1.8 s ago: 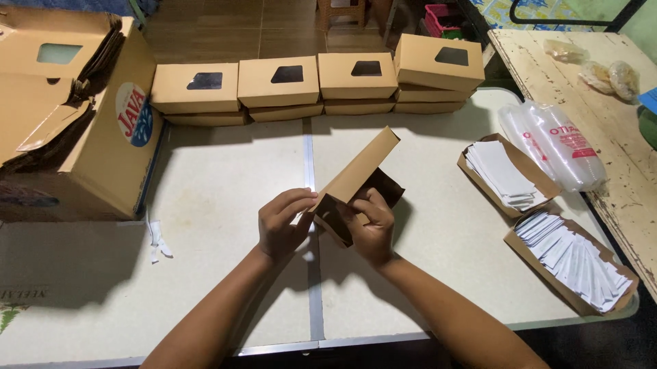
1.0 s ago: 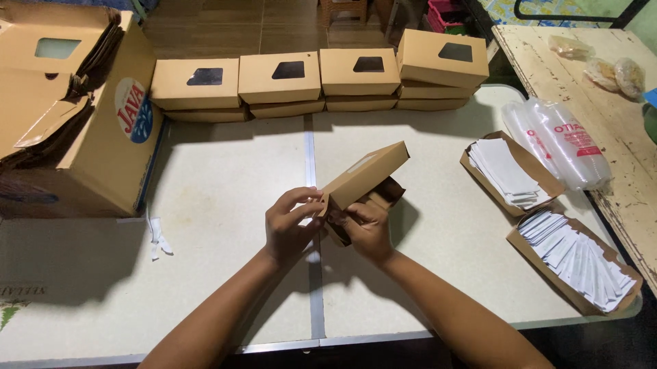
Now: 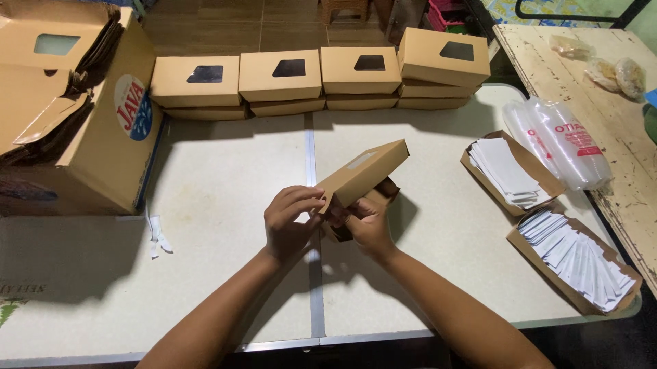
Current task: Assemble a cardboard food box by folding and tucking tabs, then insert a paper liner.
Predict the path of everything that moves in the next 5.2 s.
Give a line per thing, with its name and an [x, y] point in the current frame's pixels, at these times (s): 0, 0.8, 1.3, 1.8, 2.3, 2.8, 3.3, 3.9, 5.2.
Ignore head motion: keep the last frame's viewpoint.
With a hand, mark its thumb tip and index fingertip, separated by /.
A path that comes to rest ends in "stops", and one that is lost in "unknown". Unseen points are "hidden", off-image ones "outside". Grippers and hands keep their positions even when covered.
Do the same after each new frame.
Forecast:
brown cardboard food box with window: [361, 189] [363, 188] [363, 187] [364, 184] [340, 170] [334, 176] stops
white paper sheet: [506, 168] [506, 168] [506, 168] [506, 168] [506, 168] [506, 168] [506, 168] [499, 158] [578, 136]
left hand: [325, 206]/[326, 204] [328, 209]/[334, 203] [337, 208]/[341, 204] [323, 210]/[322, 174] [299, 188]/[281, 156] [297, 179]/[299, 189] [297, 180]/[297, 193] stops
right hand: [332, 208]/[331, 211] [334, 208]/[333, 207] [330, 213]/[333, 204] [339, 203]/[344, 219] [317, 220]/[326, 217] [306, 250]/[312, 238] [455, 131]/[452, 128] [495, 168]/[499, 167] [586, 151]/[577, 151]

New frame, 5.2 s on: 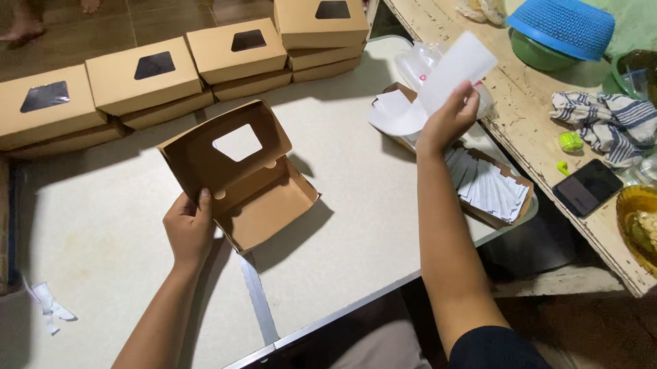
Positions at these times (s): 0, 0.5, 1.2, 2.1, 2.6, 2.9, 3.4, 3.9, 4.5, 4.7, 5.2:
white paper liner: [396, 117] [365, 165] [365, 165] [350, 178] [327, 136] [257, 212] [269, 210] stops
white paper sheet: [456, 72] [346, 93] [409, 113] stops
narrow white paper packet: hidden hidden hidden hidden hidden hidden hidden hidden [506, 181] [508, 160] [306, 168]
left hand: [205, 187]/[212, 203] [205, 188]/[209, 199] [205, 188]/[214, 194] [208, 189]/[214, 200] [207, 191]/[217, 195] [213, 189]/[218, 188] [213, 190]/[216, 190] [209, 198]/[212, 207] [199, 193]/[199, 208] [201, 193]/[199, 212] [212, 191]/[215, 196]
right hand: [465, 85]/[459, 86] [352, 107]/[359, 106] [380, 140]/[402, 154] [366, 167]/[377, 167] [328, 136]/[332, 109] [280, 189]/[280, 178] [277, 195]/[289, 195] [431, 126]/[432, 123] [500, 181]/[507, 176] [502, 169]/[512, 163] [317, 171]/[318, 170]

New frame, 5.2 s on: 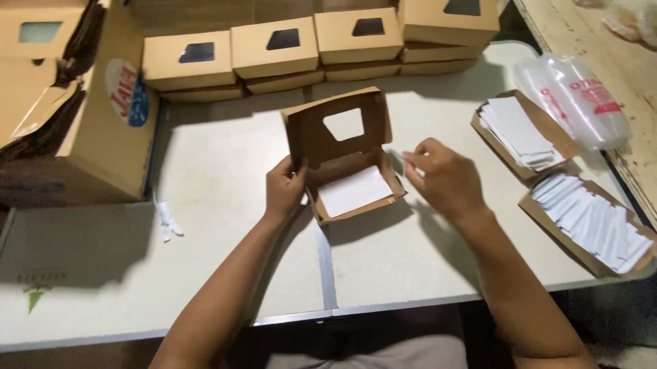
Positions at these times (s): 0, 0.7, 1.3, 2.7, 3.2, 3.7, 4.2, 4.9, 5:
brown cardboard food box with window: [344, 155] [340, 149] [324, 150] [343, 148] [345, 149] [348, 151] [352, 151] stops
narrow white paper packet: [398, 157] [343, 197] hidden hidden hidden hidden hidden hidden hidden
left hand: [305, 160]/[306, 165] [302, 156]/[303, 160] [278, 147]/[285, 142] [306, 170]/[303, 167] [311, 174]/[309, 166] [315, 178]/[313, 172] [319, 180]/[317, 179] [328, 186]/[318, 181] [330, 189]/[310, 163]
right hand: [408, 162]/[410, 162] [344, 195]/[347, 186] [372, 184]/[381, 137] [368, 179]/[358, 151] [369, 180]/[359, 151] [360, 186]/[357, 154] [355, 186]/[353, 159] [348, 188]/[348, 164] [348, 188]/[347, 164]

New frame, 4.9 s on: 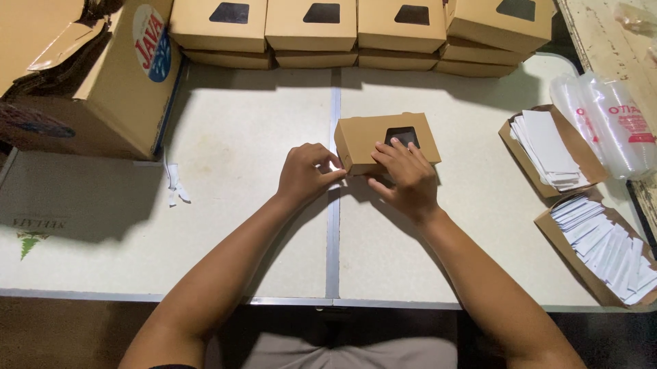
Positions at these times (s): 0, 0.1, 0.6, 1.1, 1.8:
brown cardboard food box with window: [384, 144] [383, 144] [368, 149] [364, 168] [381, 130]
left hand: [348, 174]/[338, 168] [350, 178]/[333, 148] [355, 188]/[343, 149] [341, 209]/[348, 153] [349, 202]/[331, 124]
right hand: [367, 179]/[372, 155] [367, 179]/[371, 155] [363, 178]/[384, 137] [379, 208]/[388, 160] [402, 171]/[392, 111]

